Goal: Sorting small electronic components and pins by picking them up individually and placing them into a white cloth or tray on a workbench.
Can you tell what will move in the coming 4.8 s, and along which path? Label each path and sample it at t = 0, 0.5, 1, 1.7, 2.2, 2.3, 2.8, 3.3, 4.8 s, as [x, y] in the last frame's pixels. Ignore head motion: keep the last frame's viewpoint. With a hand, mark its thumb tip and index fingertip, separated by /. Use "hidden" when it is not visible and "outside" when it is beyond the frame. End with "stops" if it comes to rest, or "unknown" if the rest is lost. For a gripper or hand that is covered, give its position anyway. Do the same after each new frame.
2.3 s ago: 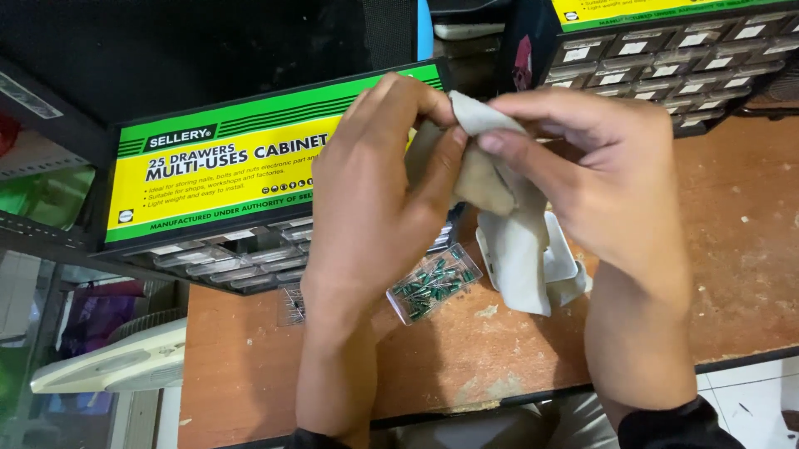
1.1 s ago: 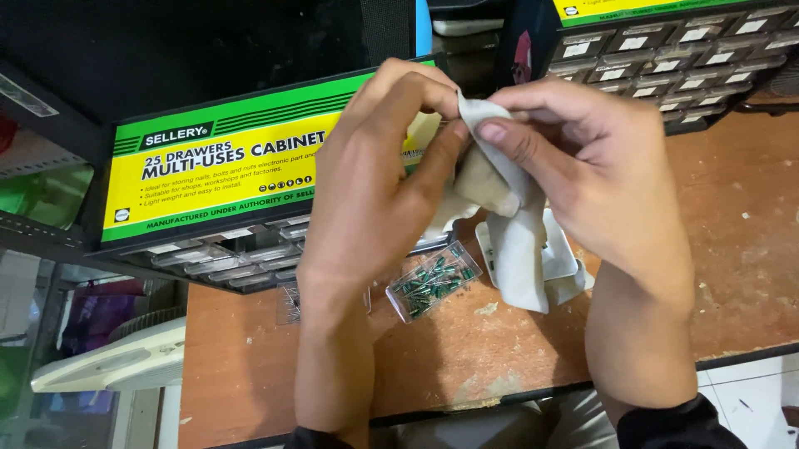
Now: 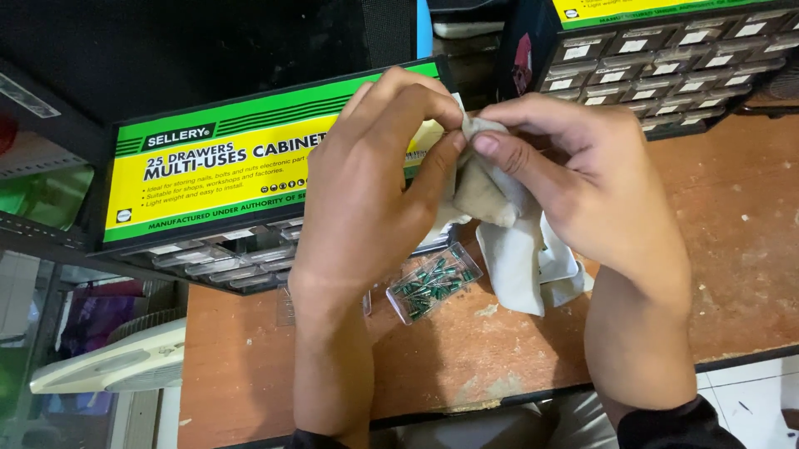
white cloth: [502, 212] [509, 225] [515, 219] [537, 181] [520, 193] [516, 204] [545, 152] [515, 216] [624, 145]
small green capacitor: hidden hidden hidden [463, 120] [483, 111] [487, 117] [451, 103] [477, 112] [556, 146]
left hand: [453, 135]/[454, 131] [478, 141]/[484, 126] [485, 148]/[489, 118] [467, 91]/[437, 47] [501, 120]/[465, 95] [502, 129]/[468, 101] [450, 107]/[441, 107] [484, 118]/[479, 103] [532, 154]/[528, 162]
right hand: [482, 142]/[469, 131] [479, 156]/[469, 144] [497, 147]/[494, 143] [545, 84]/[545, 67] [506, 124]/[508, 80] [508, 119]/[515, 91] [596, 38]/[603, 22] [477, 133]/[467, 120] [706, 62]/[727, 56]

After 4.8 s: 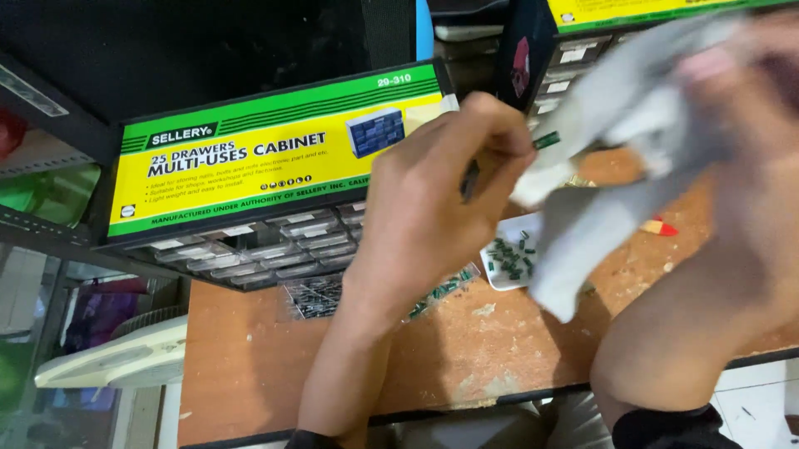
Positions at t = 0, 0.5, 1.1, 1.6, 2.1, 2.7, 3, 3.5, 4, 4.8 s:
white cloth: [618, 143] [620, 162] [623, 187] [613, 199] [513, 255] [510, 282] [503, 283] [499, 288] [498, 290] [503, 284]
small green capacitor: [546, 141] [521, 243] hidden hidden hidden hidden hidden hidden hidden hidden
small green capacitor: hidden hidden hidden hidden [482, 240] [482, 222] [472, 227] [458, 232] [473, 231] [481, 232]
left hand: [523, 150]/[518, 157] [498, 255]/[507, 259] [416, 287]/[438, 268] [413, 283]/[424, 287] [484, 248]/[494, 230] [477, 227]/[481, 210] [471, 232]/[470, 216] [461, 241]/[451, 214] [477, 241]/[475, 226] [488, 247]/[482, 238]

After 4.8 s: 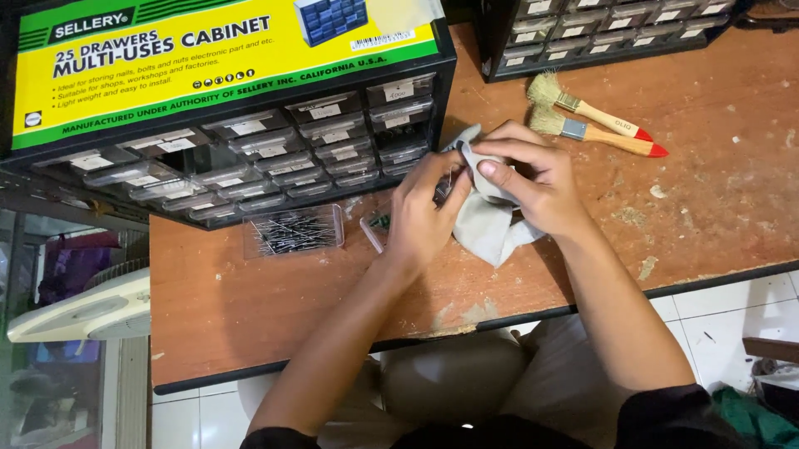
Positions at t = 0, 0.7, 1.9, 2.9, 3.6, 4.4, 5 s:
small green capacitor: [463, 154] [471, 155] [464, 162] [446, 152] [442, 153] [477, 173] [446, 154]
left hand: [471, 171]/[464, 162] [463, 165]/[461, 160] [461, 166]/[459, 165] [459, 162]/[455, 167] [457, 162]/[451, 168] [468, 173]/[466, 173] [461, 170]/[456, 170]
right hand: [476, 166]/[468, 152] [484, 153]/[480, 147] [474, 170]/[474, 157] [486, 157]/[482, 148] [485, 159]/[480, 144] [494, 169]/[485, 160] [471, 181]/[469, 159]

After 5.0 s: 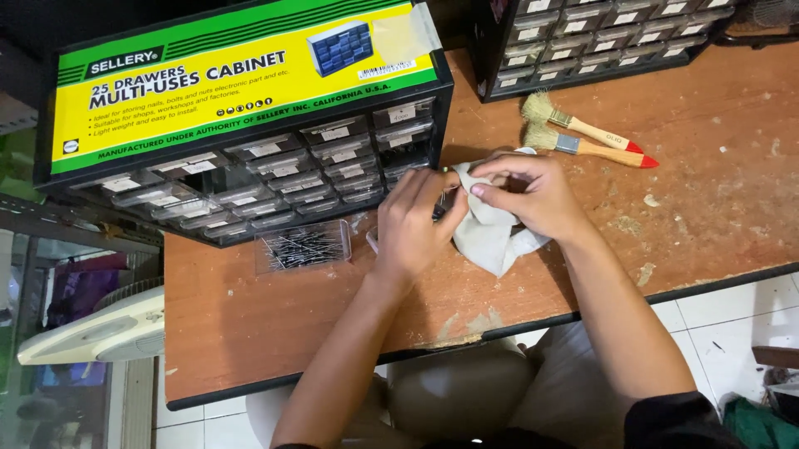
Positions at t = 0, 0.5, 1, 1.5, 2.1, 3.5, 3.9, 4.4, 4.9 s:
white cloth: [489, 224] [489, 228] [488, 225] [489, 220] [492, 224] [660, 184] [500, 178] [504, 210] [502, 200]
small green capacitor: [447, 171] hidden hidden hidden [446, 168] [468, 176] hidden hidden hidden
small green capacitor: hidden hidden hidden hidden hidden hidden hidden [464, 191] [474, 177]
left hand: [462, 185]/[457, 186] [473, 190]/[470, 179] [468, 182]/[467, 171] [471, 186]/[465, 178] [460, 182]/[464, 172] [455, 207]/[481, 177] [474, 195]/[460, 183] [473, 203]/[451, 199] [463, 189]/[446, 200]
right hand: [472, 196]/[469, 175] [475, 187]/[473, 179] [472, 181]/[472, 176] [474, 181]/[473, 169] [471, 183]/[467, 174] [727, 82]/[735, 71] [500, 143]/[498, 129] [480, 193]/[474, 177] [487, 176]/[480, 166]

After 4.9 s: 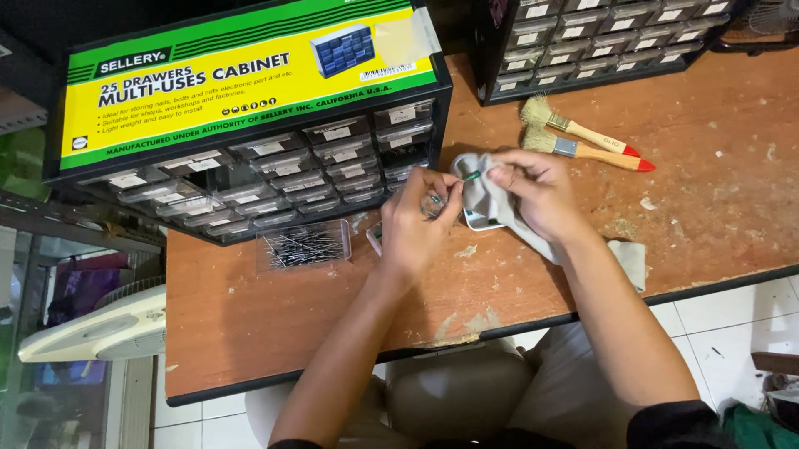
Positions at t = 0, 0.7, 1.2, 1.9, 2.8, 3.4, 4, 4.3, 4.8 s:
small green capacitor: [472, 176] [471, 177] [470, 179] [469, 182] [481, 195] [478, 189] hidden hidden hidden
left hand: [462, 188]/[445, 199] [459, 186]/[438, 192] [460, 192]/[444, 205] [460, 188]/[440, 208] [468, 206]/[438, 218] [469, 197]/[448, 202] [460, 192]/[447, 201] [465, 194]/[449, 202] [466, 190]/[448, 184]
right hand: [485, 176]/[478, 166] [484, 179]/[479, 167] [474, 193]/[471, 182] [479, 192]/[480, 187] [489, 192]/[481, 186] [485, 184]/[479, 179] [472, 198]/[473, 178] stops

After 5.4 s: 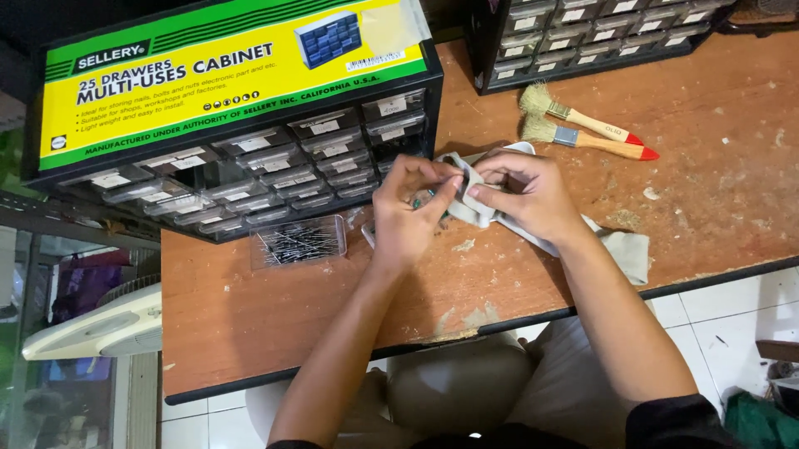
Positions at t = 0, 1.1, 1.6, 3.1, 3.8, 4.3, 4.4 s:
white cloth: [482, 202] [484, 205] [486, 204] [488, 197] [504, 171] [578, 154] [574, 154]
small green capacitor: [459, 183] [475, 182] [472, 182] hidden [463, 174] [476, 176] hidden
left hand: [462, 182]/[439, 182] [464, 189]/[438, 183] [462, 186]/[436, 184] [465, 182]/[467, 172] [466, 179]/[462, 173] [457, 187]/[467, 166] [437, 187]/[455, 178]
right hand: [467, 194]/[469, 181] [478, 195]/[476, 174] [478, 188]/[475, 175] [473, 181]/[477, 172] [520, 141]/[524, 136] [640, 118]/[636, 118] [623, 119]/[623, 120]

